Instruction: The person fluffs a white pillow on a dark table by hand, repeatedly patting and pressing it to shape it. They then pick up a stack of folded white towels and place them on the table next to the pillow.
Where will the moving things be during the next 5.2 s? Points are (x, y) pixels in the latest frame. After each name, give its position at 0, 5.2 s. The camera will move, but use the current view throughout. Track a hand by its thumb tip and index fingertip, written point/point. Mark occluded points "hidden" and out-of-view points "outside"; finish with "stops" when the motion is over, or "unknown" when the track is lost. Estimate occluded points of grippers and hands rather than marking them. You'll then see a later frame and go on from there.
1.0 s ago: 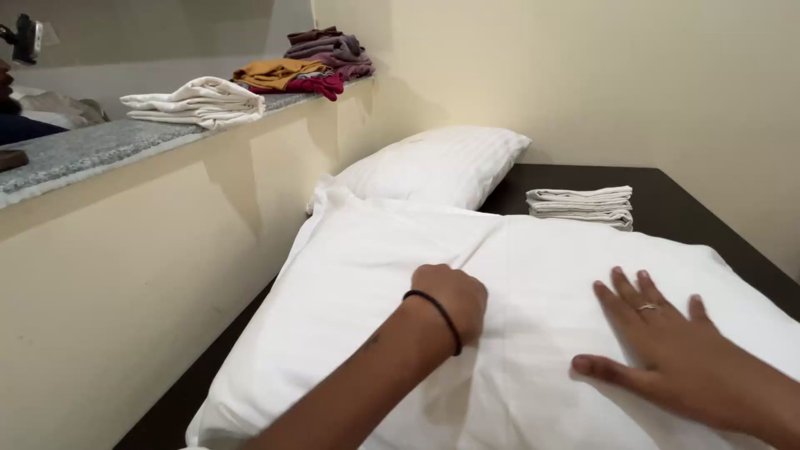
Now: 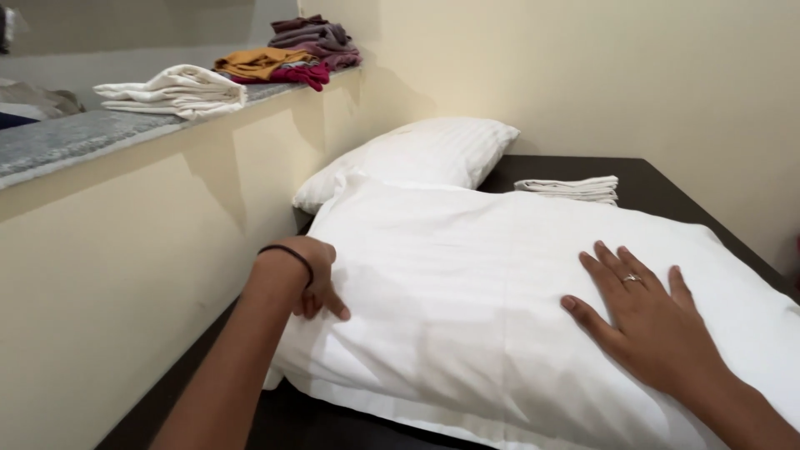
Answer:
white pillow in flanged pillowcase: (525, 312) (513, 332)
left hand: (340, 320)/(314, 307) (410, 246)/(403, 253)
right hand: (567, 310)/(585, 254) (695, 296)/(694, 246)

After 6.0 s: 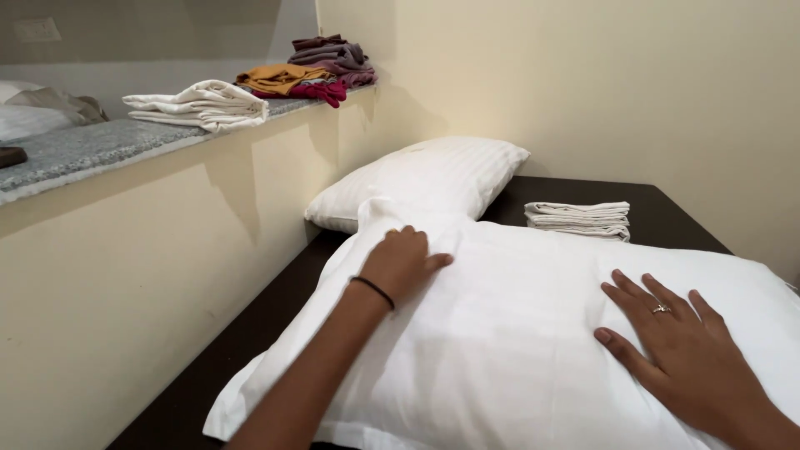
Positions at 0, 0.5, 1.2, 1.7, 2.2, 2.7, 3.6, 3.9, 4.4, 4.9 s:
left hand: (448, 262)/(418, 257) (335, 325)/(333, 324) (314, 312)/(289, 312) (361, 266)/(353, 268) (483, 295)/(472, 288) (500, 256)/(489, 268) (452, 273)/(440, 243) (453, 274)/(439, 239) (460, 275)/(436, 234) (542, 323)/(512, 270)
right hand: (602, 340)/(610, 281) (604, 337)/(610, 283) (603, 343)/(609, 287) (601, 347)/(600, 288) (607, 333)/(608, 299) (599, 339)/(591, 309) (674, 268)/(694, 276) (700, 241)/(703, 246) (697, 263)/(710, 267) (635, 284)/(651, 269)

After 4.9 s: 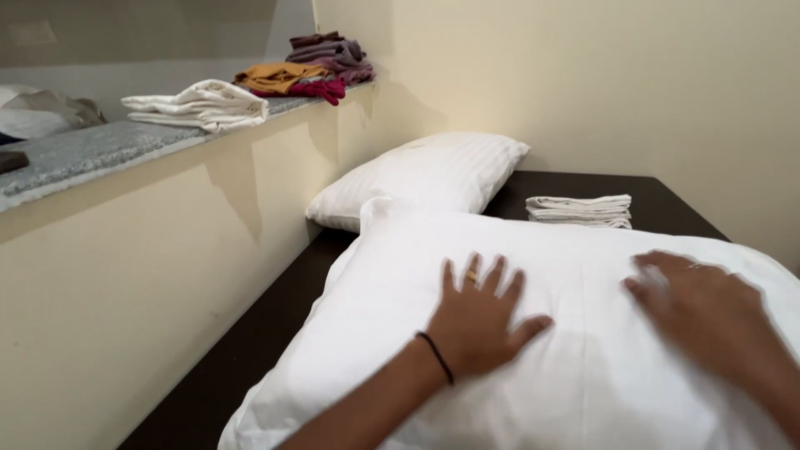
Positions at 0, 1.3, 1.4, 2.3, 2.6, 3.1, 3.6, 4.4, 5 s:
white pillow in flanged pillowcase: (535, 331) (538, 320) (538, 319) (539, 326) (537, 328) (541, 321) (529, 340) (516, 355) (524, 360)
left hand: (548, 326)/(516, 270) (479, 265)/(457, 234) (451, 255)/(430, 230) (543, 337)/(513, 287) (539, 338)/(523, 283) (461, 269)/(437, 235) (452, 258)/(402, 254) (502, 302)/(485, 267) (400, 244)/(378, 244)
right hand: (641, 283)/(657, 267) (670, 288)/(690, 282) (690, 285)/(706, 281) (565, 324)/(572, 286) (551, 325)/(555, 280) (686, 283)/(706, 264) (715, 282)/(729, 319) (523, 279)/(510, 266) (697, 305)/(678, 283)

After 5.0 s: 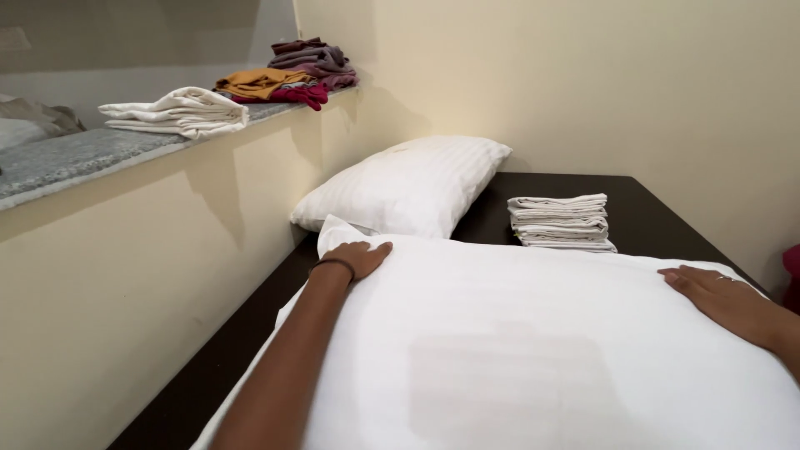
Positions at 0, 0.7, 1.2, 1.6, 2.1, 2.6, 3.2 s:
white pillow in flanged pillowcase: (519, 356) (519, 353) (524, 341) (525, 324) stops
left hand: (394, 244)/(371, 245) (693, 446)/(702, 359) (607, 377)/(573, 292) (534, 292)/(512, 250) (431, 253)/(408, 233) (529, 317)/(497, 269) (528, 315)/(502, 270)
right hand: (683, 297)/(665, 277) (671, 281)/(667, 274) (596, 299)/(584, 266) (603, 286)/(607, 255) (655, 279)/(683, 261) (535, 321)/(548, 281) (550, 308)/(556, 268)

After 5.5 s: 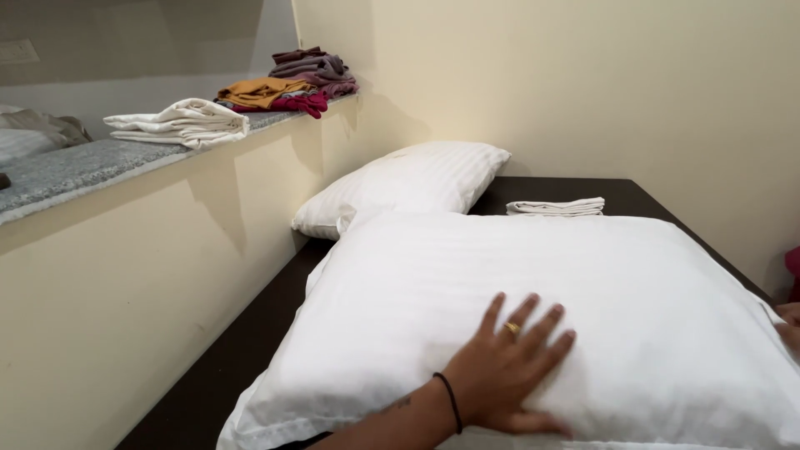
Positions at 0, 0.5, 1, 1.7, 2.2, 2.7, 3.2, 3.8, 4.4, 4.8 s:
left hand: (565, 422)/(564, 330) (590, 409)/(591, 367) (439, 268)/(430, 251) (407, 300)/(409, 268) (408, 270)/(403, 268) (446, 271)/(438, 275) (468, 281)/(439, 276) (389, 257)/(382, 254) (382, 229)/(380, 237) (488, 291)/(457, 264)

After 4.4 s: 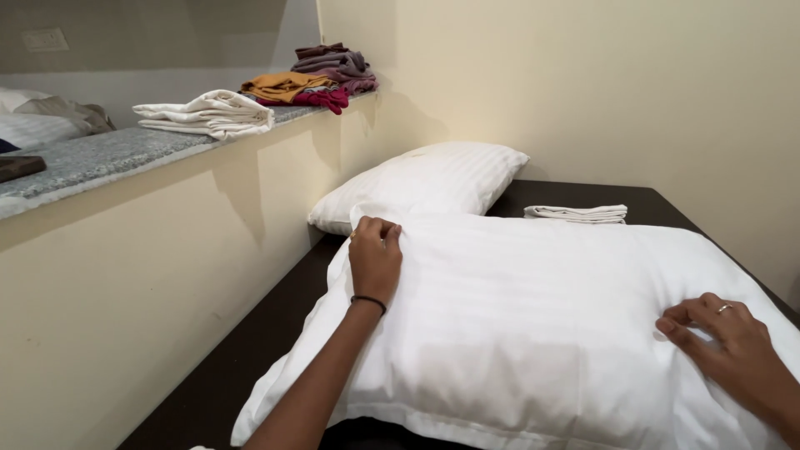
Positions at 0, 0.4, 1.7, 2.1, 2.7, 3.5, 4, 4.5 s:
white pillow in flanged pillowcase: (531, 325) (531, 330) (539, 331) (539, 332) (528, 355) (508, 346) (517, 361) (520, 358)
left hand: (398, 230)/(395, 238) (504, 298)/(472, 268) (531, 333)/(512, 279) (456, 275)/(438, 246) (445, 270)/(414, 266) (473, 238)/(467, 241) (488, 280)/(469, 271) (495, 290)/(484, 260)
right hand: (655, 322)/(673, 329) (687, 324)/(683, 319) unknown

